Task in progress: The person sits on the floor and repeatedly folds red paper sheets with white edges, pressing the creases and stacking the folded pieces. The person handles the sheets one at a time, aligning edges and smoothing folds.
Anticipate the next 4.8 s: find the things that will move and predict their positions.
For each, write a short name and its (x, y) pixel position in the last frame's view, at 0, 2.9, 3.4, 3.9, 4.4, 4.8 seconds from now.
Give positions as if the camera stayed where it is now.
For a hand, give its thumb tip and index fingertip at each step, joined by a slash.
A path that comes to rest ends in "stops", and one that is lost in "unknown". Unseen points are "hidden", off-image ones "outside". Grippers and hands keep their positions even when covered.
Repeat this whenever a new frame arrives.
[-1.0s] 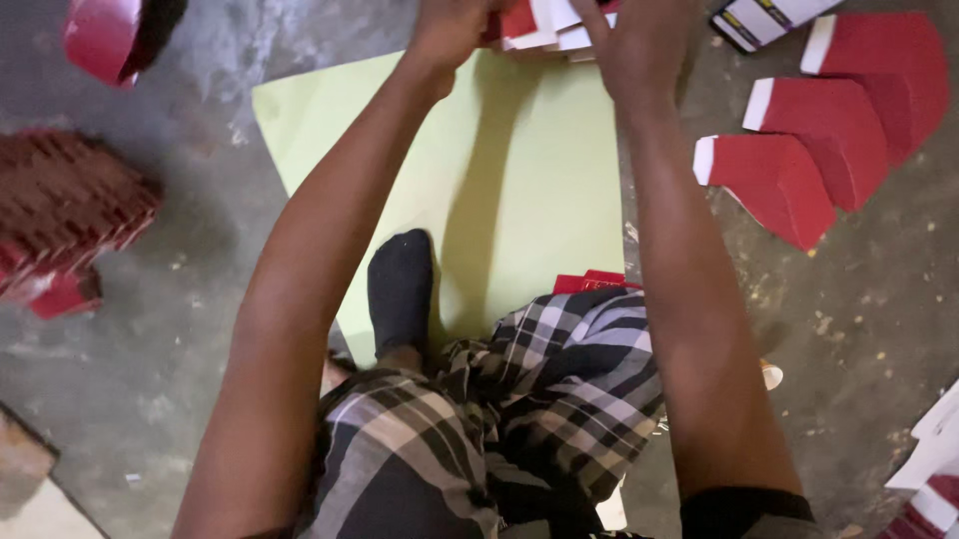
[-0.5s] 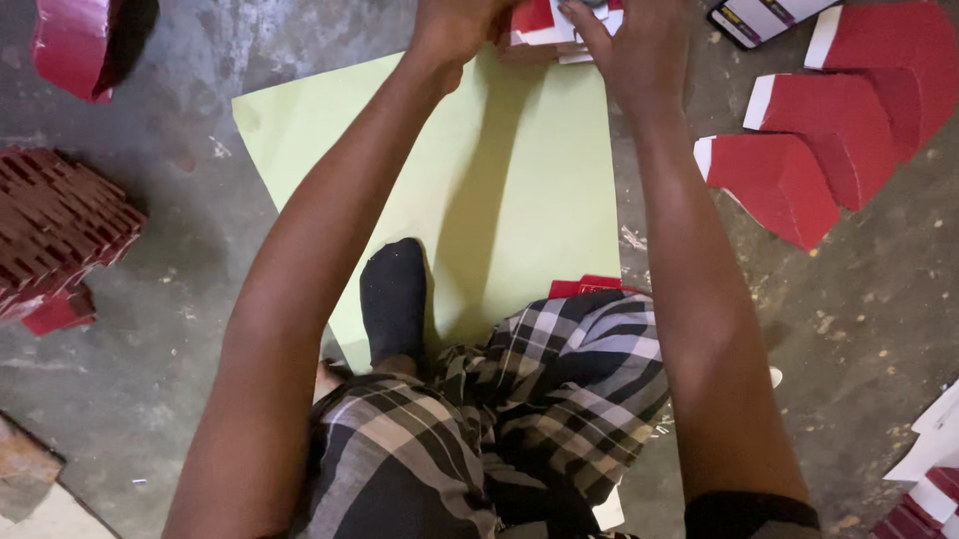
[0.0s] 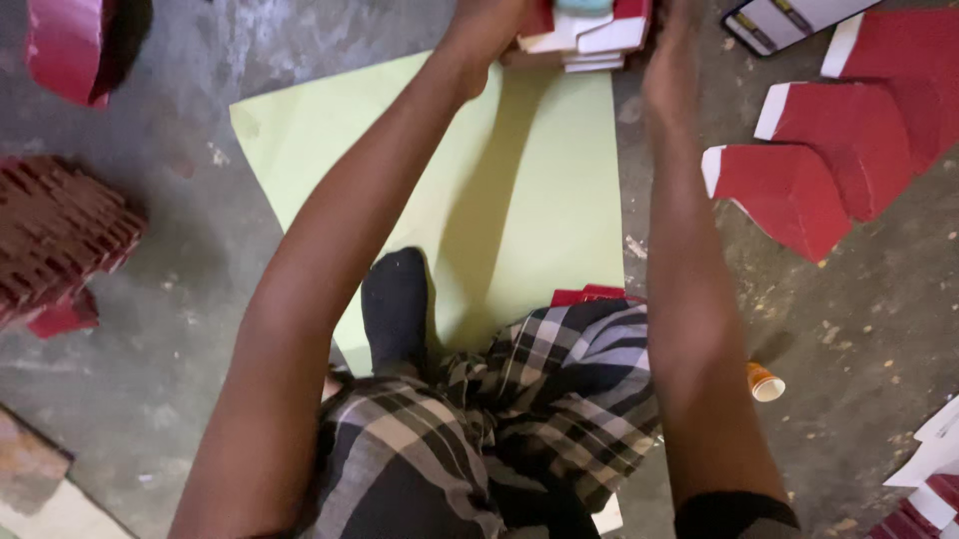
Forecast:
small clear bottle with dark cap: hidden hidden hidden (287, 18) (226, 198) (249, 211)

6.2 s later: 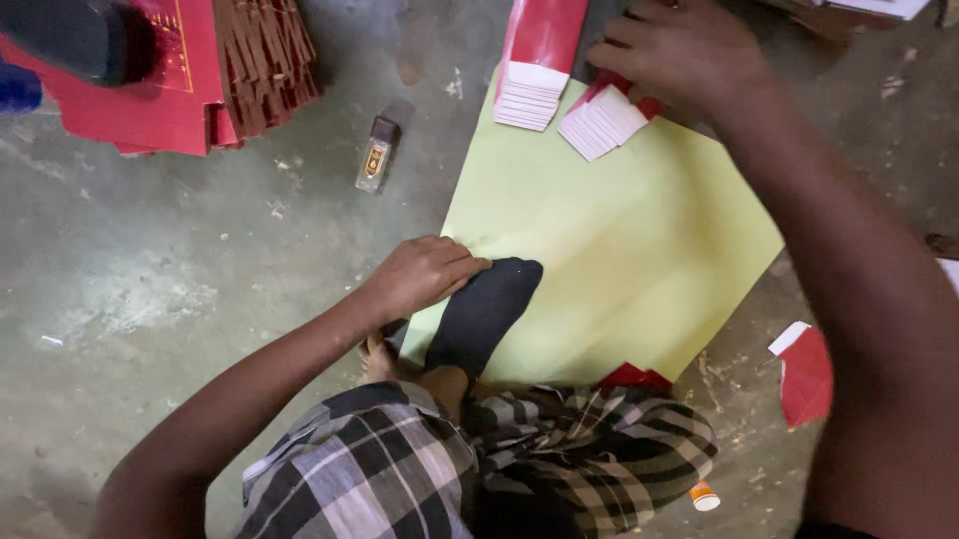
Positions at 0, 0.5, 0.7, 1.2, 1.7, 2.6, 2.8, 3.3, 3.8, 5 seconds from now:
bundle of red sheets with white edges: (605, 118) (607, 120) (604, 119) (594, 268) (582, 209) (605, 270) (595, 267) (603, 271) (620, 268) (538, 254)
left hand: (467, 278)/(484, 262) (474, 259)/(487, 246) (483, 261)/(495, 247) (584, 285)/(588, 250) (531, 216)/(546, 198) (571, 279)/(583, 271) (561, 274)/(572, 267) (571, 276)/(576, 264) (586, 266)/(595, 246) (512, 290)/(543, 251)
right hand: (635, 78)/(609, 66) (637, 92)/(608, 74) (629, 94)/(610, 73) (589, 273)/(604, 249) (550, 245)/(611, 232) (591, 289)/(591, 284) (584, 286)/(583, 281) (590, 280)/(594, 274) (602, 276)/(606, 271) (594, 252)/(592, 246)

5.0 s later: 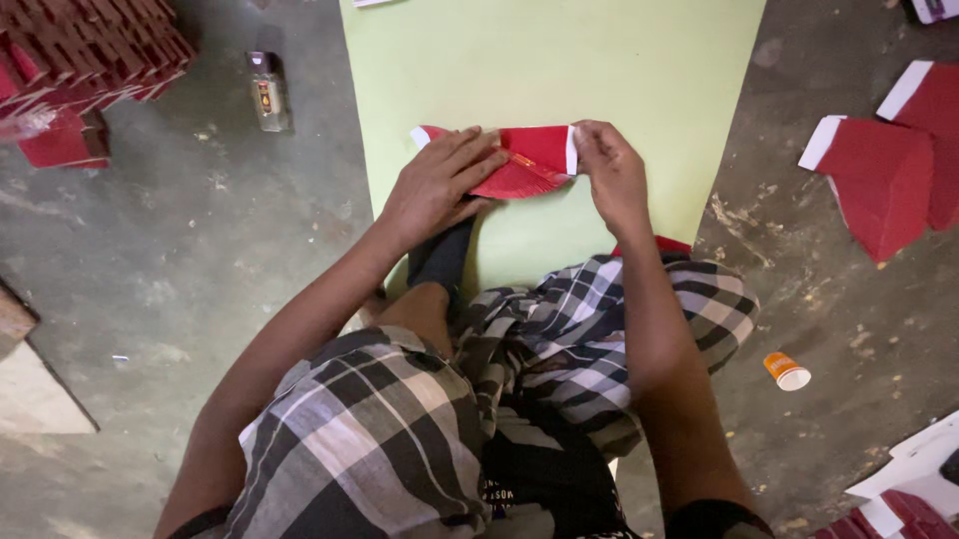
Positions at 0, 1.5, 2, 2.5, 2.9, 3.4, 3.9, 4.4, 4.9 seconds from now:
right hand: (573, 137)/(572, 133) (557, 140)/(564, 130) (553, 141)/(559, 131) (560, 138)/(562, 127) (549, 143)/(555, 127) (549, 143)/(560, 123) (544, 146)/(553, 128) stops

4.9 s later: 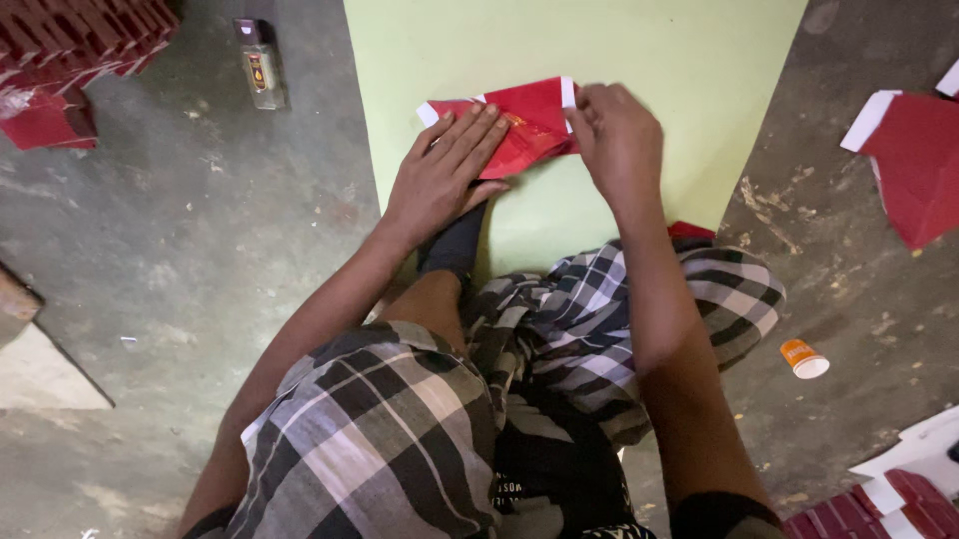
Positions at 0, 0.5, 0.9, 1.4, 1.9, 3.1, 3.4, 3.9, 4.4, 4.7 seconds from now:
bundle of red sheets with white edges: (512, 126) (512, 124) (509, 124) (505, 123) (504, 122) (500, 118) (495, 118) stops
left hand: (508, 189)/(503, 117) (508, 190)/(498, 115) (508, 190)/(498, 115) (504, 189)/(492, 111) (500, 184)/(491, 111) (497, 187)/(483, 117) (497, 187)/(480, 119) (495, 182)/(475, 116) stops
right hand: (556, 113)/(567, 93) (549, 117)/(560, 95) (550, 113)/(562, 89) (547, 114)/(556, 95) (538, 115)/(551, 87) (528, 109)/(539, 86) (529, 109)/(537, 83) (514, 107)/(527, 80) stops

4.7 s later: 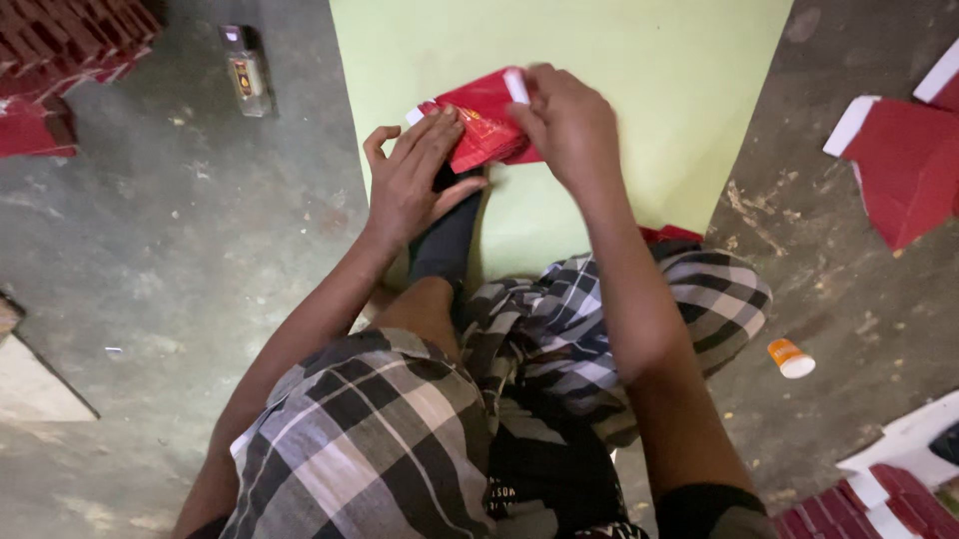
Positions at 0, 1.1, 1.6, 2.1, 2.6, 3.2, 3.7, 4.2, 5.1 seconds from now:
bundle of red sheets with white edges: (481, 121) (473, 121) (471, 121) (471, 114) (470, 116) (479, 100) (527, 100) (530, 115) (540, 122)
left hand: (484, 185)/(459, 120) (479, 183)/(453, 114) (478, 185)/(450, 118) (476, 182)/(445, 117) (471, 181)/(443, 113) (457, 150)/(428, 89) (499, 123)/(482, 68) (501, 129)/(482, 68) unknown
right hand: (503, 108)/(517, 84) (487, 109)/(498, 85) (484, 111)/(498, 79) (484, 112)/(497, 79) (481, 113)/(494, 86) (482, 120)/(493, 92) (473, 155)/(504, 113) (537, 137)/(560, 147) (580, 144)/(595, 165)

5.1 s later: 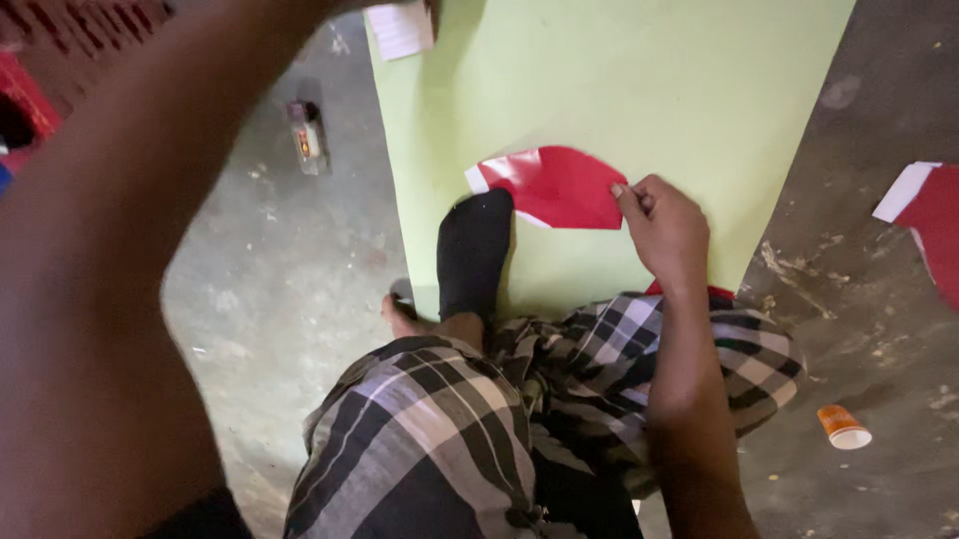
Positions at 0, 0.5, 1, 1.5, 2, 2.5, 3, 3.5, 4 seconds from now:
bundle of red sheets with white edges: (550, 189) (565, 182) (569, 215) stops
bundle of red sheets with white edges: hidden (380, 29) (445, 30) (514, 161) (504, 121) (547, 178) (571, 202) (566, 195) (560, 208)
right hand: (614, 189)/(632, 209) (604, 182)/(621, 209) (617, 162)/(623, 167) (526, 189)/(537, 167) (500, 162)/(498, 119) (552, 194)/(550, 183) (582, 203)/(577, 205) (560, 217)/(565, 213) (563, 212)/(568, 209)

